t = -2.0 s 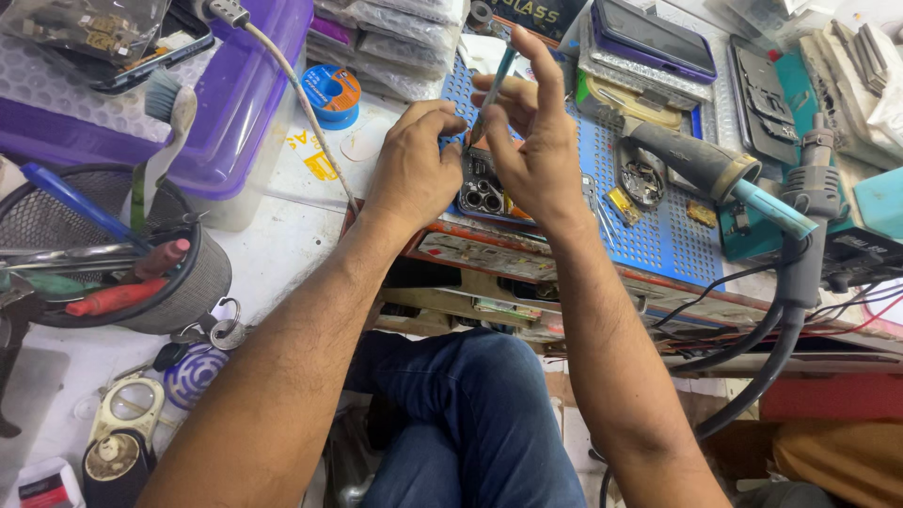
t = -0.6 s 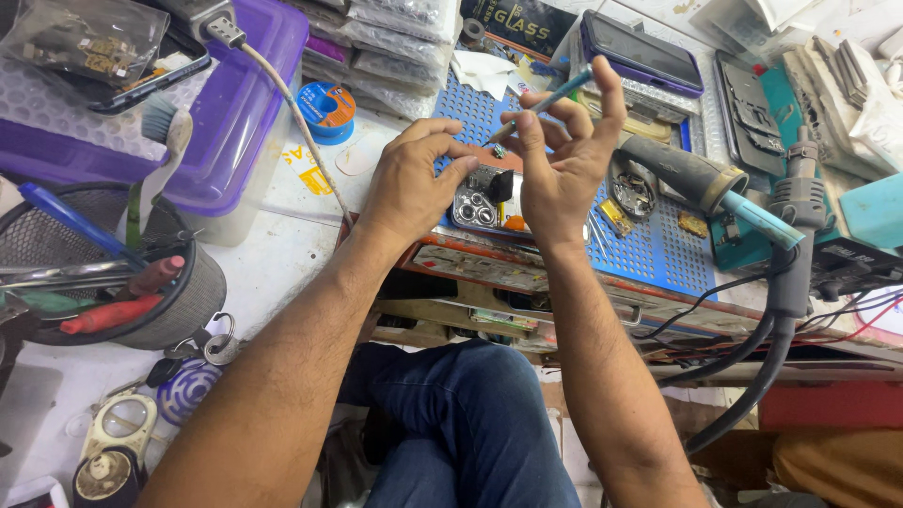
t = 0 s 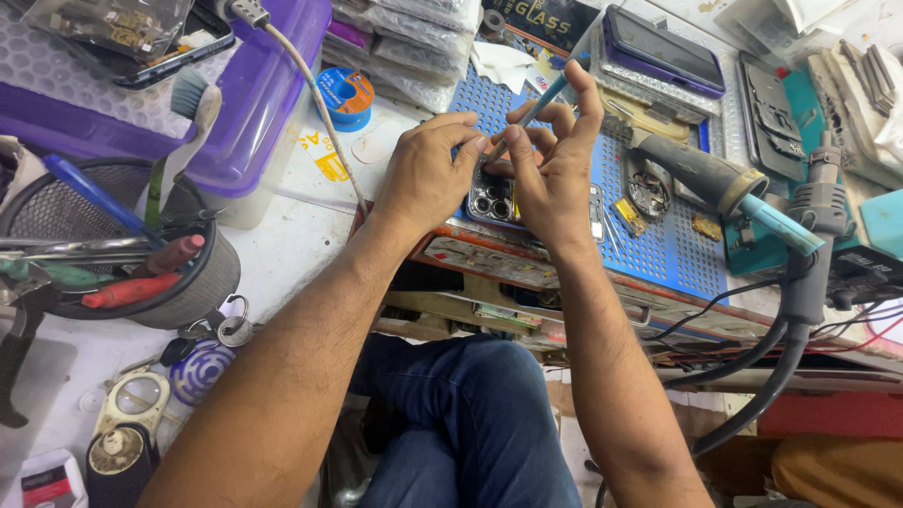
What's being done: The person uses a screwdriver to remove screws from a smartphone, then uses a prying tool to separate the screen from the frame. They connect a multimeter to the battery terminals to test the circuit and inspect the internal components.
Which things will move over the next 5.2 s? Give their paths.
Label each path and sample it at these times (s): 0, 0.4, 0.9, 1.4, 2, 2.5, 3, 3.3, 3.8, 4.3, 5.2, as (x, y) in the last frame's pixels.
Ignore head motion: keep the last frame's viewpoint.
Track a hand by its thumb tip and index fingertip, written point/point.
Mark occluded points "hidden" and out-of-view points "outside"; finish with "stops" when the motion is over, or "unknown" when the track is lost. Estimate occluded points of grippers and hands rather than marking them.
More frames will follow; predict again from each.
light blue precision screwdriver: (538, 106) (528, 107) (530, 106) (517, 105) (514, 108) (525, 117) (568, 120) (561, 116) (641, 190) (630, 185) (631, 185)
blue smartphone with exposed battery: (508, 202) (501, 204) (511, 199) (501, 202) (499, 199) (509, 200) (525, 197) (521, 191) (535, 198) stops
left hand: (482, 142)/(481, 142) (481, 142)/(479, 141) (481, 139)/(477, 136) (483, 138)/(477, 134) (478, 135)/(476, 130) (478, 135)/(476, 132) (491, 144)/(490, 133) (501, 163)/(505, 142) (510, 146)/(503, 140) (540, 138)/(538, 124) (563, 114)/(550, 93)
right hand: (509, 134)/(576, 77) (495, 136)/(557, 70) (492, 135)/(554, 72) (491, 152)/(549, 83) (491, 143)/(550, 78) (502, 132)/(564, 69) (555, 131)/(635, 86) (547, 128)/(625, 78) (622, 193)/(721, 196) (624, 193)/(714, 189) (624, 192)/(712, 187)

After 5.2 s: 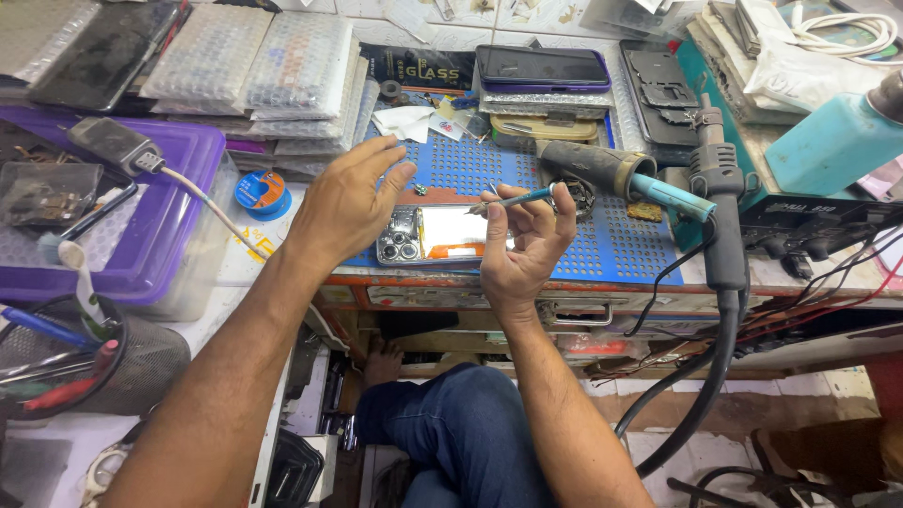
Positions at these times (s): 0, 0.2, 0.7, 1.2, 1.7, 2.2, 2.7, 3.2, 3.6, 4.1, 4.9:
light blue precision screwdriver: (516, 200) (517, 200) (480, 223) (319, 230) (318, 238) stops
bunch of keys with round purple fob: (162, 437) (162, 437) (162, 437) (162, 437) (162, 437) (162, 437) (258, 375) (475, 330) (491, 326) (491, 352) (501, 242)
left hand: (407, 168)/(401, 153) (448, 251)/(413, 191) (489, 409)/(472, 390) (476, 386)/(501, 368) (482, 391)/(477, 371) (432, 394)/(431, 374) (446, 383)/(445, 364) (457, 310)/(474, 306) (463, 338)/(474, 309) (482, 328)/(483, 319) (485, 369)/(488, 355)
right hand: (497, 212)/(560, 186) (497, 211)/(562, 188) (457, 237)/(487, 238) (305, 286)/(283, 274) (417, 288)/(415, 202) (147, 469)/(106, 432) (259, 390)/(265, 378) (478, 329)/(494, 312) (507, 317)/(515, 300) (504, 352)/(514, 305) (451, 282)/(454, 198)

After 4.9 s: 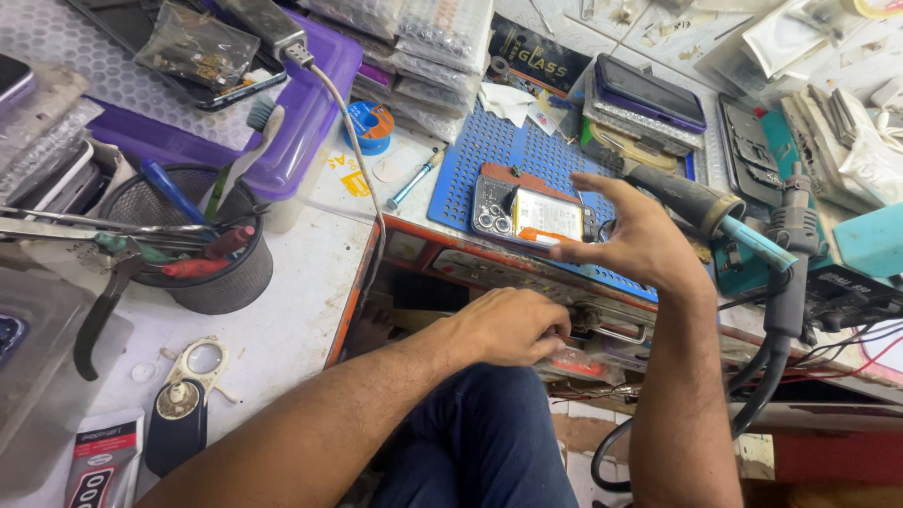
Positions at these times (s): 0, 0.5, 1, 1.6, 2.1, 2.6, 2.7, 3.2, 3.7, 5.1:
blue smartphone with exposed battery: (533, 217) (545, 202) (573, 212) (492, 338) (500, 373) (501, 368) (499, 364) (506, 366) (505, 366) (524, 331)
bunch of keys with round purple fob: (604, 233) (597, 229) (606, 271) (592, 417) (573, 394) (565, 355) (561, 348) (554, 335) (553, 335) (347, 287)
left hand: (558, 344)/(559, 332) (565, 326)/(568, 301) (571, 168)/(568, 172) (485, 299)/(487, 285) (503, 331)/(506, 316) (505, 325)/(505, 306) (504, 323)/(504, 306) (511, 324)/(517, 307) (511, 325)/(515, 308) (520, 328)/(515, 308)
right hand: (557, 255)/(578, 179) (558, 256)/(579, 181) (551, 265)/(615, 221) (609, 391)/(603, 372) (578, 368)/(575, 329) (581, 323)/(583, 302) (581, 322)/(585, 301) (576, 313)/(581, 297) (573, 314)/(579, 298) (369, 271)/(367, 250)

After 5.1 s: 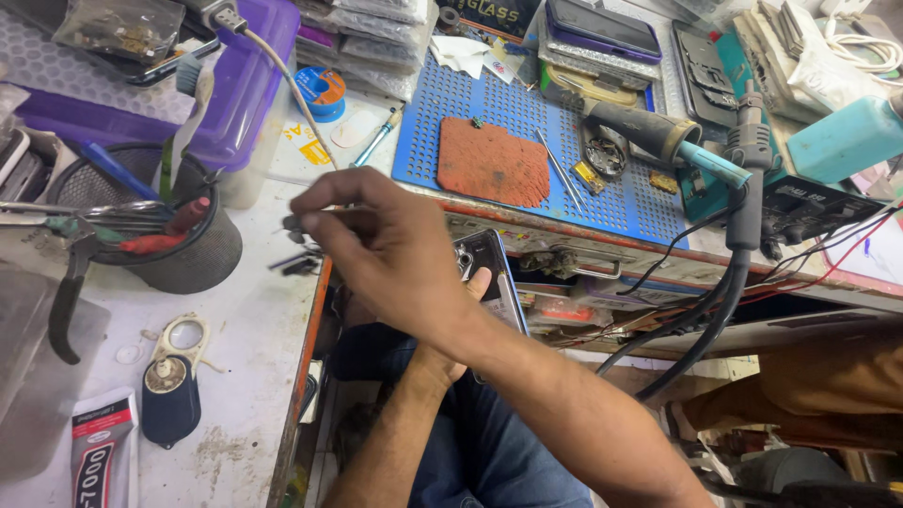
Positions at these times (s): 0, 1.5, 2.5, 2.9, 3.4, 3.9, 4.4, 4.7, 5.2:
blue smartphone with exposed battery: (494, 282) (426, 304) (400, 231) (399, 226) (396, 224) (403, 226) stops
bunch of keys with round purple fob: (301, 246) (267, 293) stops
left hand: (487, 277)/(481, 259) (429, 260)/(466, 267) (429, 256)/(399, 215) (430, 254)/(399, 214) (430, 250)/(397, 210) (433, 252)/(398, 210) stops
right hand: (316, 223)/(311, 202) (486, 255)/(440, 228) (509, 221)/(472, 201) (493, 212)/(475, 206) (493, 220)/(470, 202) (492, 214)/(474, 205) (500, 219)/(479, 207) (507, 219)/(478, 212) (502, 221)/(488, 210)

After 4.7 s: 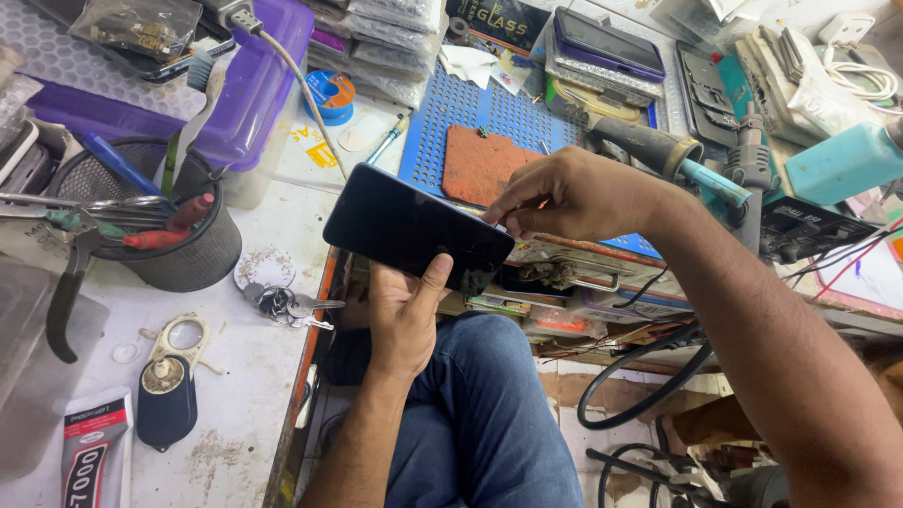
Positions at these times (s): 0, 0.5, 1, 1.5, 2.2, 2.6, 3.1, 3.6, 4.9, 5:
blue smartphone with exposed battery: (419, 230) (418, 231) (419, 238) (415, 233) (502, 271) (519, 217) (569, 146) (509, 170) (489, 162) (489, 162)
small SIM card tray: (501, 226) (501, 223) (502, 145) stops
left hand: (445, 261)/(414, 217) (444, 259)/(414, 217) (445, 262)/(419, 222) (442, 263)/(421, 226) (473, 269)/(436, 219) (488, 249)/(494, 214) (564, 176)/(565, 150) (504, 125)/(519, 142) (515, 149)/(469, 119) (515, 151)/(478, 122)
right hand: (516, 229)/(488, 220) (511, 230)/(497, 219) (505, 145)/(504, 138) (504, 131)/(513, 119) (517, 283)/(500, 255) (528, 221)/(518, 194) (567, 174)/(569, 149) (538, 172)/(528, 162) (528, 236)/(527, 177) (527, 237)/(527, 177)

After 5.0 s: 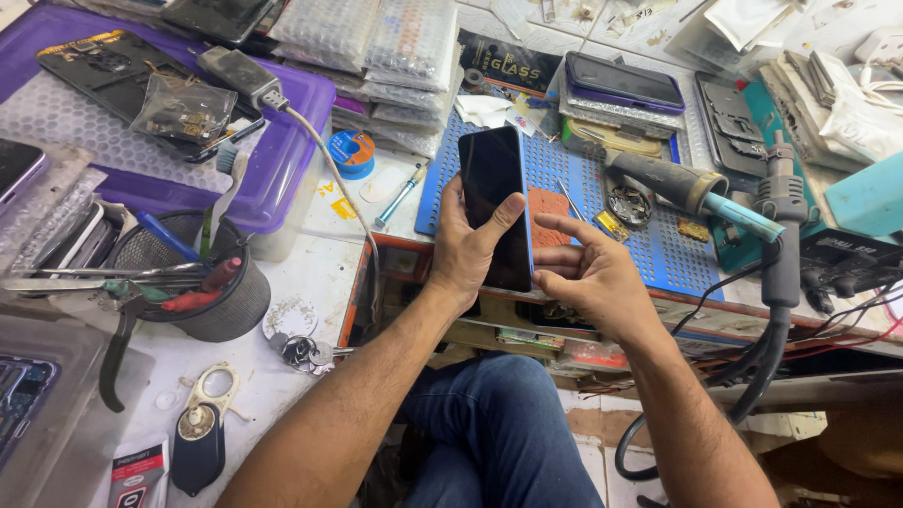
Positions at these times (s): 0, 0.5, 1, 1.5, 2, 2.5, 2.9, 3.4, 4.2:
blue smartphone with exposed battery: (497, 207) (496, 210) (500, 214) (510, 218) (517, 219) (525, 223) (530, 227) (545, 236) (541, 228)
left hand: (517, 199)/(487, 169) (522, 201)/(468, 166) (510, 193)/(493, 172) (520, 198)/(500, 166) (557, 234)/(510, 177) (559, 242)/(500, 172) (564, 257)/(512, 176) (572, 267)/(527, 183) (563, 255)/(511, 167)
right hand: (538, 277)/(537, 218) (537, 276)/(540, 215) (533, 264)/(528, 235) (537, 224)/(551, 165) (561, 187)/(553, 141) (581, 171)/(567, 155) (592, 181)/(575, 170) (610, 184)/(585, 168) (606, 190)/(590, 169)

